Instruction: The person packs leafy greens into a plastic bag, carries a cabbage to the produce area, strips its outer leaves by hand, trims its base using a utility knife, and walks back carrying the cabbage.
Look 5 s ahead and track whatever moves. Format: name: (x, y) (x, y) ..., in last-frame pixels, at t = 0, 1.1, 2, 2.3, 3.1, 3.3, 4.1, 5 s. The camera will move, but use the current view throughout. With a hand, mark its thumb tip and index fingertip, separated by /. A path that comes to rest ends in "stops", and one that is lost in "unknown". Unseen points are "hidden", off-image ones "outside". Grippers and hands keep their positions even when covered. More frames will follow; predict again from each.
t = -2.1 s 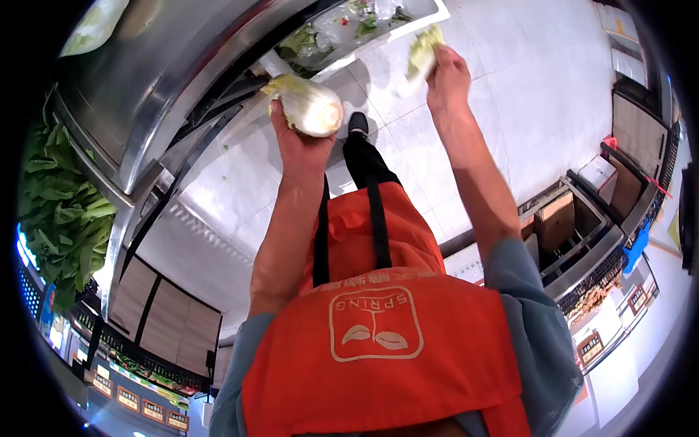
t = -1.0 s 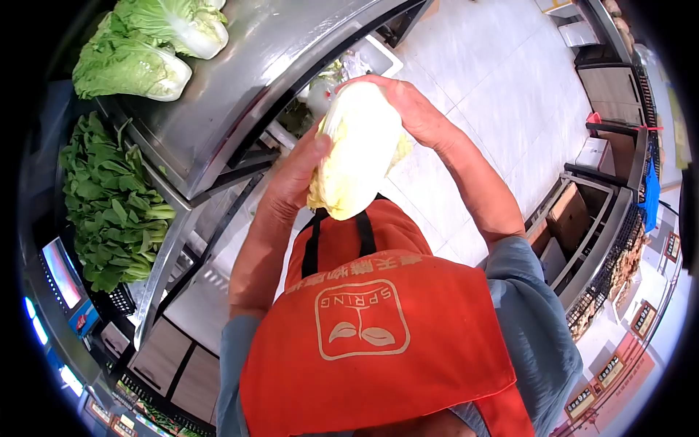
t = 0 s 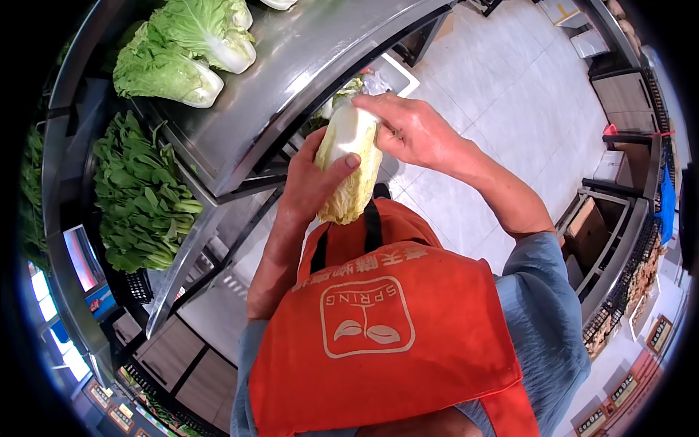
pale napa cabbage: (348, 161) (305, 157) (336, 163) (337, 164) (335, 164) (341, 157) (361, 174) (354, 171)
outer cabbage leaf: hidden (334, 144) (378, 111) (379, 110) hidden hidden hidden hidden
left hand: (358, 158)/(337, 131) (267, 153)/(306, 134) (317, 145)/(346, 138) (319, 142)/(348, 141) (314, 146)/(329, 140) (330, 143)/(335, 137) (350, 151)/(361, 152) (355, 150)/(350, 155)
right hand: (383, 128)/(358, 100) (336, 123)/(324, 125) (394, 94)/(384, 88) (395, 92)/(384, 87) (346, 122)/(349, 125) (348, 155)/(357, 146) (372, 164)/(376, 163) (360, 183)/(369, 158)

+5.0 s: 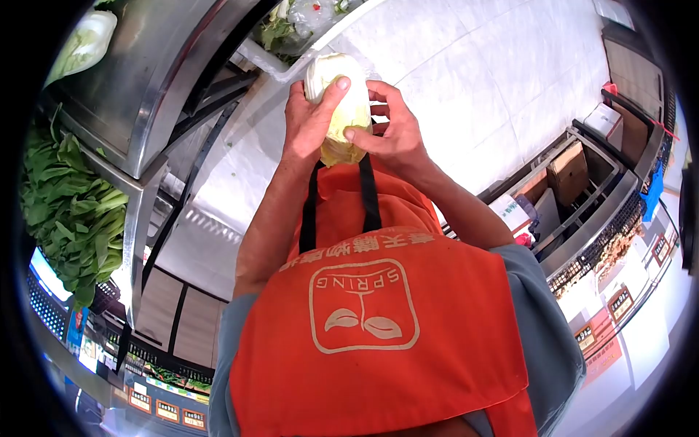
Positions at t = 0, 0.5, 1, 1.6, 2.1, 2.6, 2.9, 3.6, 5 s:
pale napa cabbage: (340, 108) (330, 106) (332, 104) (340, 109) (341, 109) (343, 111) (343, 114) (342, 120) (340, 126)
left hand: (342, 76)/(330, 77) (337, 80)/(313, 82) (331, 75)/(312, 80) (338, 83)/(325, 83) (341, 81)/(330, 84) (343, 84)/(334, 87) (345, 87)/(334, 90) (341, 95)/(324, 93) (332, 97)/(341, 100)
right hand: (352, 131)/(365, 86) (361, 123)/(364, 116) (374, 110)/(379, 111) (367, 121)/(368, 105) (365, 120)/(366, 104) (367, 126)/(368, 106) (369, 125)/(369, 106) (379, 110)/(374, 96) (358, 123)/(359, 116)

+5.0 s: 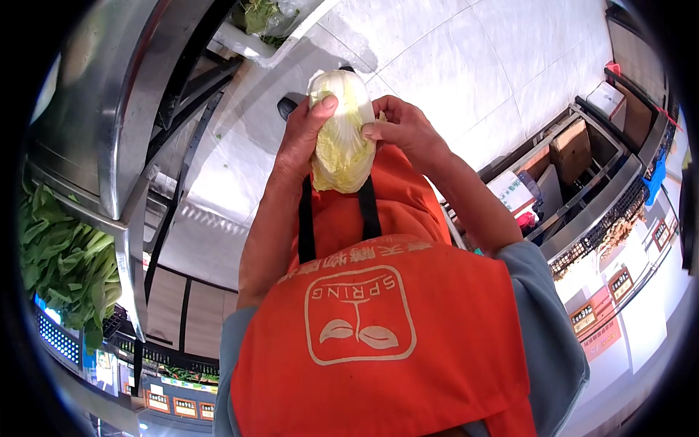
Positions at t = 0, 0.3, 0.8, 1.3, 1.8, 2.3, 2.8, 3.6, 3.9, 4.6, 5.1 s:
pale napa cabbage: (343, 131) (348, 133) (355, 136) (349, 135) (313, 152) (289, 118) (319, 133) (332, 156) (387, 256) (160, 341) (183, 359)
outer cabbage leaf: hidden hidden (375, 131) (374, 113) (351, 25) hidden hidden hidden hidden hidden hidden
left hand: (331, 98)/(341, 95) (335, 102)/(344, 98) (346, 106)/(352, 104) (339, 101)/(349, 96) (293, 137)/(331, 118) (243, 99)/(293, 82) (263, 85)/(321, 71) (358, 179)/(306, 106) (382, 313)/(294, 134) (127, 371)/(122, 280) (161, 391)/(135, 302)
right hand: (365, 129)/(365, 117) (368, 130)/(375, 120) (379, 132)/(384, 128) (384, 121)/(391, 116) (387, 19)/(384, 43) (318, 64)/(315, 48) (367, 210)/(378, 192) (357, 143)/(330, 80) (462, 286)/(388, 123) (381, 370)/(368, 331) (336, 376)/(310, 340)

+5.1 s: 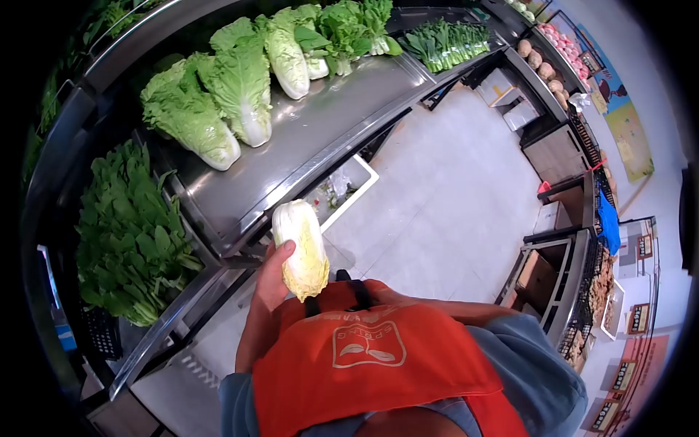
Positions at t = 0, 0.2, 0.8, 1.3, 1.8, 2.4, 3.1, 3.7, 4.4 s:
pale napa cabbage: (301, 248) (307, 250) (329, 247) (337, 252) (346, 257) (336, 261) (365, 207) (358, 210) (353, 216)
red and black utility knife: hidden hidden hidden (442, 277) (391, 204) (334, 220) (405, 184) (379, 204) (371, 210)
left hand: (289, 244)/(297, 226) (297, 242)/(305, 226) (325, 243)/(331, 225) (331, 245)/(337, 230) (329, 268)/(356, 227) (331, 285)/(344, 239) (375, 209)/(353, 195) (372, 219)/(345, 201) (365, 224)/(340, 209)
right hand: (356, 307)/(342, 293) (353, 302)/(339, 289) (348, 289)/(332, 277) (451, 283)/(427, 280) (406, 205)/(386, 202) (349, 236)/(340, 227) (408, 189)/(408, 183) (394, 209)/(385, 193) (381, 212)/(375, 202)

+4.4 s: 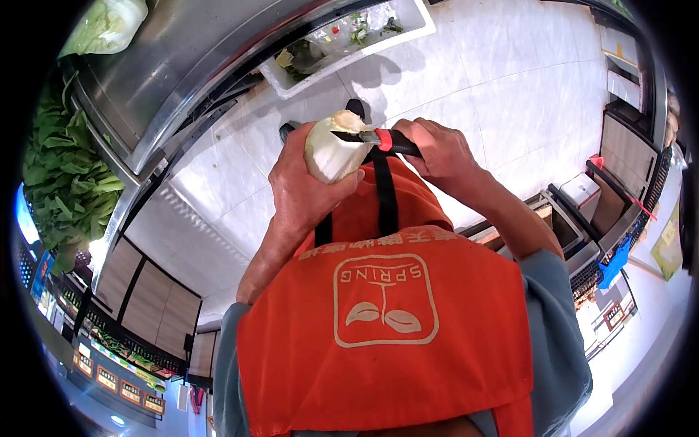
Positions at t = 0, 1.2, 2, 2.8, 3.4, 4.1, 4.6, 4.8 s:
pale napa cabbage: (337, 149) (342, 128) (355, 129) (313, 145) (229, 313) (296, 376) (267, 385) (267, 390)
red and black utility knife: (382, 140) (406, 102) (397, 113) (411, 107) (281, 245) hidden hidden hidden
left hand: (354, 172)/(317, 123) (361, 138)/(340, 102) (372, 141)/(357, 103) (268, 132)/(325, 109) (205, 328)/(200, 288) (296, 383)/(282, 373) (272, 392)/(260, 382) (275, 395)/(263, 388)
right hand: (399, 152)/(398, 127) (415, 112)/(412, 92) (416, 122)/(410, 103) (409, 105)/(407, 120) (289, 255)/(283, 246) (248, 343)/(249, 333) (228, 365)/(230, 359) (228, 375)/(231, 370)

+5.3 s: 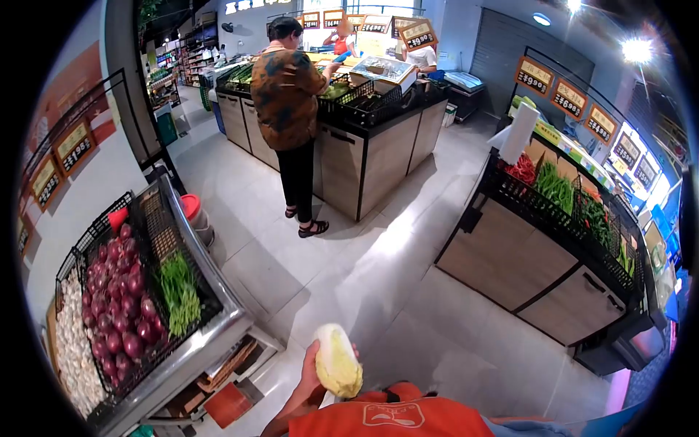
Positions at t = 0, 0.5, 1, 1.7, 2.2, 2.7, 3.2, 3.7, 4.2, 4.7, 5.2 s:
pale napa cabbage: (337, 361) (271, 234) (225, 162) (193, 138) (197, 108) (189, 111) (190, 95) (187, 88) (184, 88) (186, 81) (184, 79)
left hand: (314, 340)/(345, 338) (251, 223)/(270, 225) (215, 154)/(228, 158) (187, 134)/(194, 137) (194, 105)/(199, 107) (184, 109)/(189, 111) (187, 93)/(190, 96) (186, 86)/(189, 89) (182, 86)/(184, 88) (186, 80)/(186, 81) (182, 77)/(184, 79)
right hand: (414, 382)/(407, 378) (337, 217)/(333, 222) (251, 168)/(252, 170) (223, 128)/(223, 127) (221, 119)/(219, 120) (210, 104)/(209, 105) (201, 96)/(201, 97) (196, 82)/(195, 84) (191, 84)/(191, 84) (186, 81)/(187, 81) (184, 79)/(185, 80)

